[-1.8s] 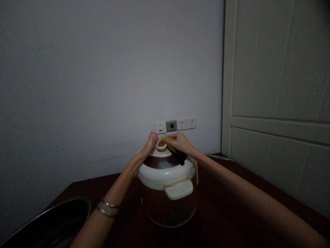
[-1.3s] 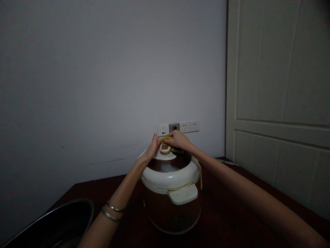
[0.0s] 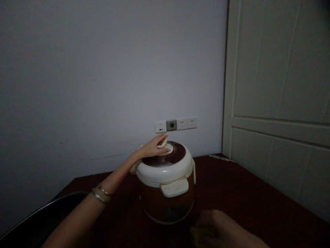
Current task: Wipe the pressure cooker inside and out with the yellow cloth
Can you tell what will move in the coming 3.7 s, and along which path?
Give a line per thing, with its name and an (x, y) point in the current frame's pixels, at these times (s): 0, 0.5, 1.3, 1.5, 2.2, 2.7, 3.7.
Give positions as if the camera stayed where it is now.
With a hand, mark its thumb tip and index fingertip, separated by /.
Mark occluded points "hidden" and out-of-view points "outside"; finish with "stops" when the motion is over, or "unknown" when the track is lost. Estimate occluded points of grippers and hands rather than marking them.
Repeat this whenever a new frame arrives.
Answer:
yellow cloth: (202, 234) (191, 230) (191, 230) hidden hidden hidden hidden
pressure cooker lid: (164, 161) (164, 161) (164, 156) (162, 149) (159, 133) (159, 130) (157, 125)
left hand: (169, 151)/(170, 137) (168, 147)/(171, 142) (167, 141)/(170, 137) (164, 134)/(167, 133) (161, 122)/(164, 124) (159, 116)/(163, 118) (139, 116)/(143, 113)
right hand: (204, 240)/(195, 232) (198, 235)/(186, 212) (207, 170)/(198, 162) (199, 153)/(194, 147) (183, 129)/(179, 123) (181, 121)/(177, 117) (175, 113)/(172, 111)

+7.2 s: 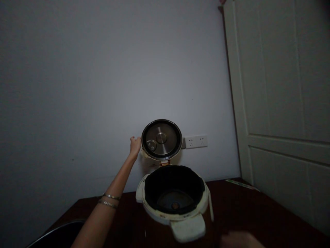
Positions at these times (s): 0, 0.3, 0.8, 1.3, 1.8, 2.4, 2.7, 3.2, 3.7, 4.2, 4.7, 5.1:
yellow cloth: hidden hidden hidden (166, 129) (151, 132) (149, 137) (152, 130) (154, 129) (153, 130) (158, 129) (166, 149) (169, 133)
left hand: (139, 138)/(136, 135) (140, 156)/(138, 154) (141, 158)/(139, 156) (143, 158)/(142, 154) stops

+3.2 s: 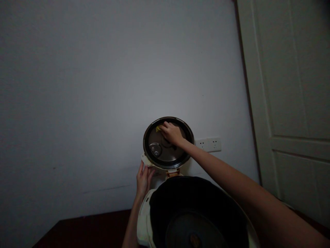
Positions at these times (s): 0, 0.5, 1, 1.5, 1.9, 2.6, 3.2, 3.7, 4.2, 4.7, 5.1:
yellow cloth: (159, 129) (158, 130) (164, 129) (173, 155) (177, 134) (167, 148) (167, 148) (166, 146) (163, 146) (166, 145) (159, 134)
right hand: (161, 132)/(160, 130) (160, 132)/(159, 131) (169, 131)/(166, 130) (177, 156)/(176, 157) (181, 137)/(178, 135) (169, 150)/(167, 148) (169, 149)/(167, 148) (167, 147)/(167, 143) (165, 147)/(165, 144) (168, 147)/(168, 143) (160, 136)/(159, 135)

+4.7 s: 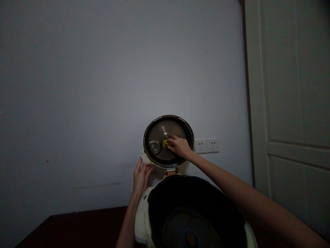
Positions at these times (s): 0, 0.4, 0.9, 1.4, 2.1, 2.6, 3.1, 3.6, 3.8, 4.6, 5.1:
yellow cloth: (166, 143) (159, 132) (157, 131) (153, 138) (159, 129) (162, 128) (175, 151) (174, 131) (175, 143) (177, 139) (168, 147)
right hand: (168, 145)/(168, 142) (160, 134)/(159, 133) (160, 135)/(156, 133) (157, 141)/(154, 139) (164, 134)/(159, 131) (167, 133)/(161, 131) (178, 154)/(173, 153) (178, 133)/(174, 131) (177, 147)/(176, 146) (179, 142)/(177, 141) (172, 151)/(169, 149)

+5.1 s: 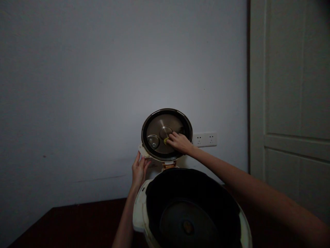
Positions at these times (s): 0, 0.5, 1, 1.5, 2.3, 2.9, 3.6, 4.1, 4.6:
yellow cloth: (167, 141) (161, 143) (161, 138) (161, 136) (164, 139) (165, 138) (149, 130) (174, 127) (163, 142)
right hand: (170, 144)/(168, 143) (164, 147)/(163, 146) (165, 138)/(164, 138) (164, 137)/(163, 136) (168, 139)/(165, 138) (168, 139)/(165, 138) (153, 131)/(151, 131) (176, 128)/(176, 129) (166, 146)/(165, 146)

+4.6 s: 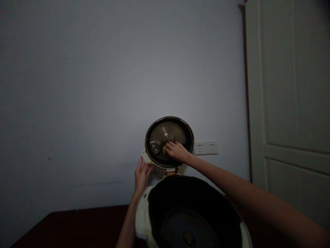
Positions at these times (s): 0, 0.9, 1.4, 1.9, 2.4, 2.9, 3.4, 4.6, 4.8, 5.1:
yellow cloth: (165, 149) (180, 133) (152, 141) (169, 132) (172, 146) (153, 138) (173, 133) (159, 142) stops
right hand: (168, 153)/(167, 153) (181, 134)/(180, 134) (154, 143)/(153, 141) (172, 133)/(169, 130) (175, 150)/(172, 149) (156, 141)/(154, 140) (176, 136)/(173, 134) (161, 145)/(160, 145) (159, 147)/(157, 142) (161, 145)/(159, 142)

